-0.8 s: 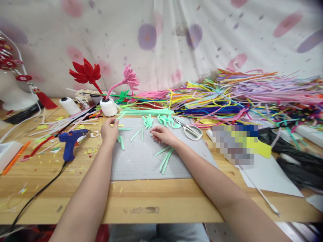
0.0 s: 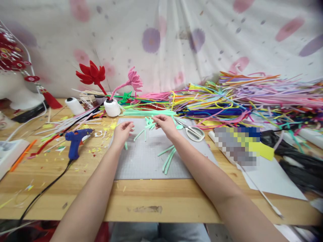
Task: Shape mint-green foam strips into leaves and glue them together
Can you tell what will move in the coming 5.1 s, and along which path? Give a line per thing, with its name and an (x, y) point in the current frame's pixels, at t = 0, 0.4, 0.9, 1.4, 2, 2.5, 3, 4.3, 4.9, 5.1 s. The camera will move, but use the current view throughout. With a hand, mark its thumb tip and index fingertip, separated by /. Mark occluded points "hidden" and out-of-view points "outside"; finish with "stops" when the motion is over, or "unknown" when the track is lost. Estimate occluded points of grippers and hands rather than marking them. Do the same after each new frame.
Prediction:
bunch of mint-green strips: (126, 145) (126, 145) (126, 140) (134, 137) (143, 134) (144, 135) (142, 133) (143, 132) (140, 129) (142, 128)
left hand: (135, 123)/(135, 123) (123, 125)/(119, 131) (125, 131)/(121, 137) (134, 126)/(132, 128) (145, 129)/(143, 129) (144, 130)/(141, 130) (143, 129)/(141, 129) (142, 126)/(143, 127) (137, 123)/(138, 125) (141, 125)/(143, 124)
right hand: (152, 118)/(152, 119) (152, 127)/(151, 123) (153, 130)/(152, 123) (146, 133)/(146, 128) (145, 132)/(147, 129) (152, 136)/(148, 128) (153, 132)/(152, 131) (145, 133)/(142, 122) (141, 132)/(140, 132) (142, 133)/(145, 138)

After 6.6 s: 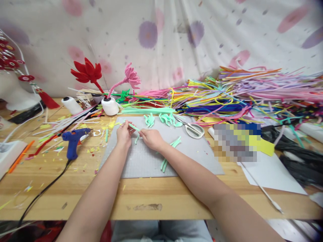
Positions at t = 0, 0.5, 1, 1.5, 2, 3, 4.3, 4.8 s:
bunch of mint-green strips: (135, 128) (134, 128) (139, 127) (149, 128) stops
left hand: (129, 118)/(131, 123) (128, 118)/(130, 122) (143, 126)/(140, 129) (149, 127)/(150, 130) (143, 125)/(145, 125) (151, 127)/(150, 131) (149, 128)/(151, 129) (148, 129)/(149, 128)
right hand: (139, 133)/(140, 135) (138, 133)/(139, 138) (143, 128)/(144, 135) (148, 122)/(153, 125) (151, 120)/(155, 123) (150, 120)/(154, 126) (149, 125)/(149, 126) (149, 126)/(150, 129)

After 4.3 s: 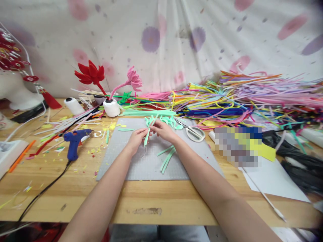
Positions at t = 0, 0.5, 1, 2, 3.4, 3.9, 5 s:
right hand: (150, 127)/(150, 128) (150, 128)/(151, 131) (152, 129)/(152, 131) (150, 129)/(151, 130) (152, 132)/(156, 134) (153, 128)/(150, 128) (150, 129)/(149, 134)

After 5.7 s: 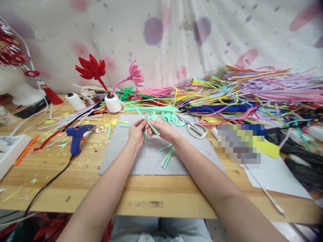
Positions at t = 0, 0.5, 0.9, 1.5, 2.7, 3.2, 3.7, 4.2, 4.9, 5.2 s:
left hand: (149, 120)/(148, 120) (146, 118)/(144, 119) (147, 120)/(145, 121) (150, 122)/(149, 123) (156, 129)/(154, 129) (148, 124)/(146, 125) (148, 121)/(145, 123) (147, 124)/(147, 124) (150, 123)/(150, 123) (149, 122)/(149, 121)
right hand: (149, 121)/(147, 128) (145, 122)/(144, 128) (147, 123)/(147, 127) (152, 121)/(152, 124) (155, 123)/(154, 124) (149, 126)/(151, 130) (146, 124)/(144, 128) (153, 126)/(152, 130) (150, 125)/(149, 128) (148, 124)/(148, 128)

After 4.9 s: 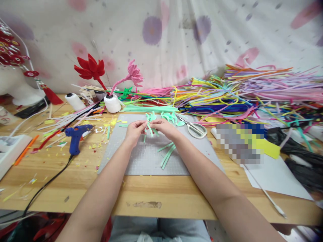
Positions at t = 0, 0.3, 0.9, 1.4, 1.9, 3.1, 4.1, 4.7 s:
left hand: (149, 123)/(149, 123) (148, 122)/(148, 121) (152, 127)/(151, 128) (152, 126)/(148, 131) (147, 126)/(144, 131) (148, 123)/(146, 122) (141, 119)/(142, 121) (150, 120)/(150, 123)
right hand: (149, 125)/(148, 128) (147, 124)/(147, 128) (153, 127)/(154, 132) (150, 129)/(151, 134) (147, 129)/(148, 134) (147, 126)/(146, 128) (143, 128)/(145, 132) (153, 118)/(151, 120)

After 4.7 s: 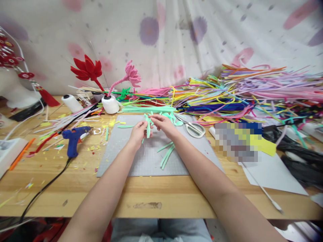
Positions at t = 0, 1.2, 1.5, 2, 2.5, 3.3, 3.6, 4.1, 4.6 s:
bunch of mint-green strips: (148, 126) (153, 128) (153, 128) (153, 125) (153, 125) (152, 123) stops
left hand: (148, 121)/(149, 124) (158, 128)/(159, 131) (157, 127)/(158, 130) (155, 127)/(154, 131) (155, 126)/(156, 127) (154, 128)/(156, 128) (154, 129)/(156, 129) (156, 127)/(155, 127) (153, 124)/(151, 125)
right hand: (151, 119)/(149, 120) (153, 122)/(155, 124) (154, 122)/(155, 125) (152, 120)/(154, 122) (151, 122)/(154, 121) (152, 122)/(153, 125) (153, 125)/(154, 128) (153, 121)/(158, 124) (151, 122)/(158, 124)

